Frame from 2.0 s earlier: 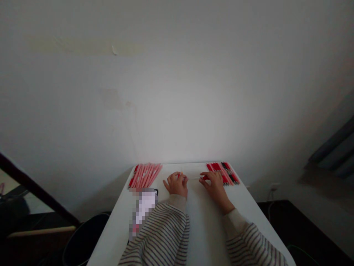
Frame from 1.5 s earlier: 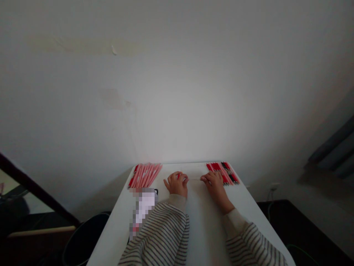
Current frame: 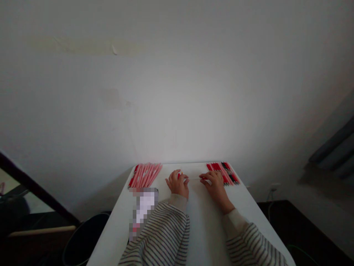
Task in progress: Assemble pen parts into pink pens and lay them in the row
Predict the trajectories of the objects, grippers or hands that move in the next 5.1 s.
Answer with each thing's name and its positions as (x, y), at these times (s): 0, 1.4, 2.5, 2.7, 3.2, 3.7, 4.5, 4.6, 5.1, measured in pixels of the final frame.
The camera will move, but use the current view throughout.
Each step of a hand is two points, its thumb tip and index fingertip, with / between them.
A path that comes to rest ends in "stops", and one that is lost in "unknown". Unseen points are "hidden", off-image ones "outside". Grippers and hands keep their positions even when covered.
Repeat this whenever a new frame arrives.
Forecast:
clear pen barrel with red clicker: (199, 179) (201, 176) (201, 176) (203, 175) (208, 174) (210, 174) (205, 177) (204, 177) (202, 178)
thin red ink refill: hidden (181, 177) (182, 176) (182, 175) (183, 176) (184, 177) (189, 180) (190, 180) (193, 180)
left hand: (186, 180)/(187, 179) (181, 182)/(180, 181) (177, 178)/(177, 179) (176, 178)/(177, 179) (176, 177)/(177, 178) (177, 177)/(179, 179) (183, 179)/(185, 180) (184, 179)/(186, 180) (188, 180)/(188, 180)
right hand: (202, 179)/(200, 177) (204, 178)/(202, 175) (204, 177)/(203, 175) (206, 176)/(205, 174) (211, 174)/(209, 173) (214, 174)/(210, 172) (209, 176)/(206, 175) (208, 177)/(205, 176) (205, 177)/(202, 177)

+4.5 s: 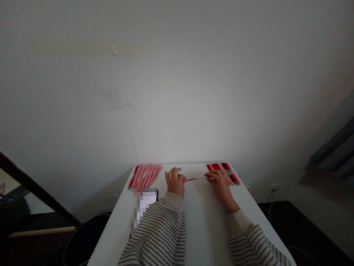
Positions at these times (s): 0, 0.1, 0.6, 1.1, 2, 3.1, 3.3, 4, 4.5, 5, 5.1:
thin red ink refill: (189, 180) (190, 180) (193, 180) (194, 177) (194, 178) (198, 176) (198, 176) stops

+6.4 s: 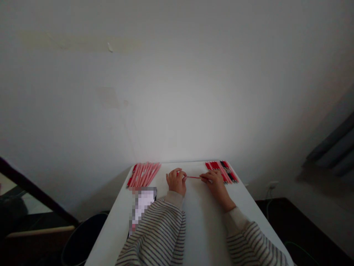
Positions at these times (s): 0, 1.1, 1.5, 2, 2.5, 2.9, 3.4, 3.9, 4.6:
red rubber grip sleeve: hidden (178, 175) (178, 174) (183, 174) (184, 174) (184, 173) (186, 175) (189, 177) (191, 177)
left hand: (184, 177)/(186, 176) (177, 177)/(175, 176) (177, 177)/(176, 177) (179, 175)/(180, 173) (180, 175)/(182, 174) (180, 175)/(181, 173) (181, 175)/(183, 174) (185, 177)/(187, 175) (187, 177)/(188, 174)

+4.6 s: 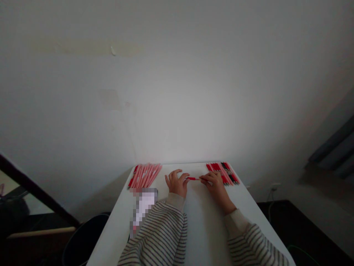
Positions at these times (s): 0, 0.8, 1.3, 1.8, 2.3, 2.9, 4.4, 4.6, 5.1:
silver pen tip cone: hidden (175, 179) (175, 178) (182, 177) (185, 176) (187, 177) stops
left hand: (187, 178)/(189, 176) (173, 180)/(173, 176) (172, 180)/(174, 178) (180, 178)/(179, 177) (183, 177)/(181, 177) (183, 177)/(183, 177) (187, 178)/(187, 178) stops

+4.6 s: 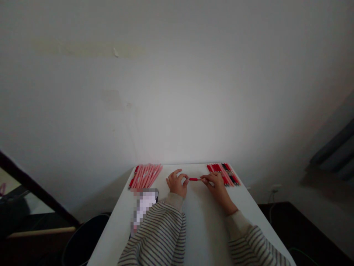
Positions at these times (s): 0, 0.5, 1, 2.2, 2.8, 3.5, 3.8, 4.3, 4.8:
left hand: (187, 180)/(187, 178) (186, 180)/(187, 178) (186, 179)/(187, 178) (187, 179)/(187, 178) (187, 179)/(187, 179) (185, 180)/(187, 181) (185, 178)/(186, 179) (185, 178)/(185, 178) (193, 183)/(192, 181)
right hand: (203, 180)/(201, 178) (203, 179)/(202, 180) (202, 180)/(202, 180) (202, 180)/(202, 180) (202, 180)/(201, 180) (203, 180)/(201, 182) (202, 180)/(201, 180) (203, 179)/(205, 175) (214, 170)/(209, 170)

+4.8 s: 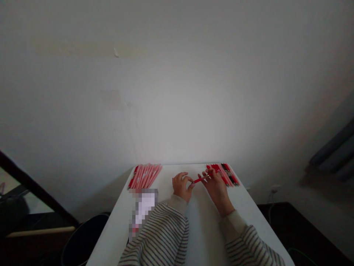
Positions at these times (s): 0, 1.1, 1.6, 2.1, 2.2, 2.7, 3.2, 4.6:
clear pen barrel with red clicker: (204, 177) (211, 179) (211, 179) (211, 179) (211, 179) (211, 178) (211, 177) (198, 182)
red rubber grip sleeve: (197, 180) (202, 183) (202, 183) (202, 183) (202, 183) (203, 184) (204, 182) (189, 179)
silver pen tip cone: (192, 183) (197, 185) (198, 185) (198, 185) (198, 185) (198, 186) (201, 186) (184, 178)
left hand: (194, 184)/(192, 182) (197, 192)/(190, 180) (196, 192)/(190, 180) (196, 192)/(190, 180) (196, 192)/(190, 180) (196, 192)/(190, 180) (192, 188)/(187, 178) (183, 177)/(184, 176)
right hand: (214, 170)/(209, 171) (221, 171)/(219, 175) (224, 170)/(220, 175) (222, 171)/(220, 175) (222, 171)/(220, 175) (223, 169)/(217, 172) (211, 175)/(215, 167) (200, 184)/(198, 179)

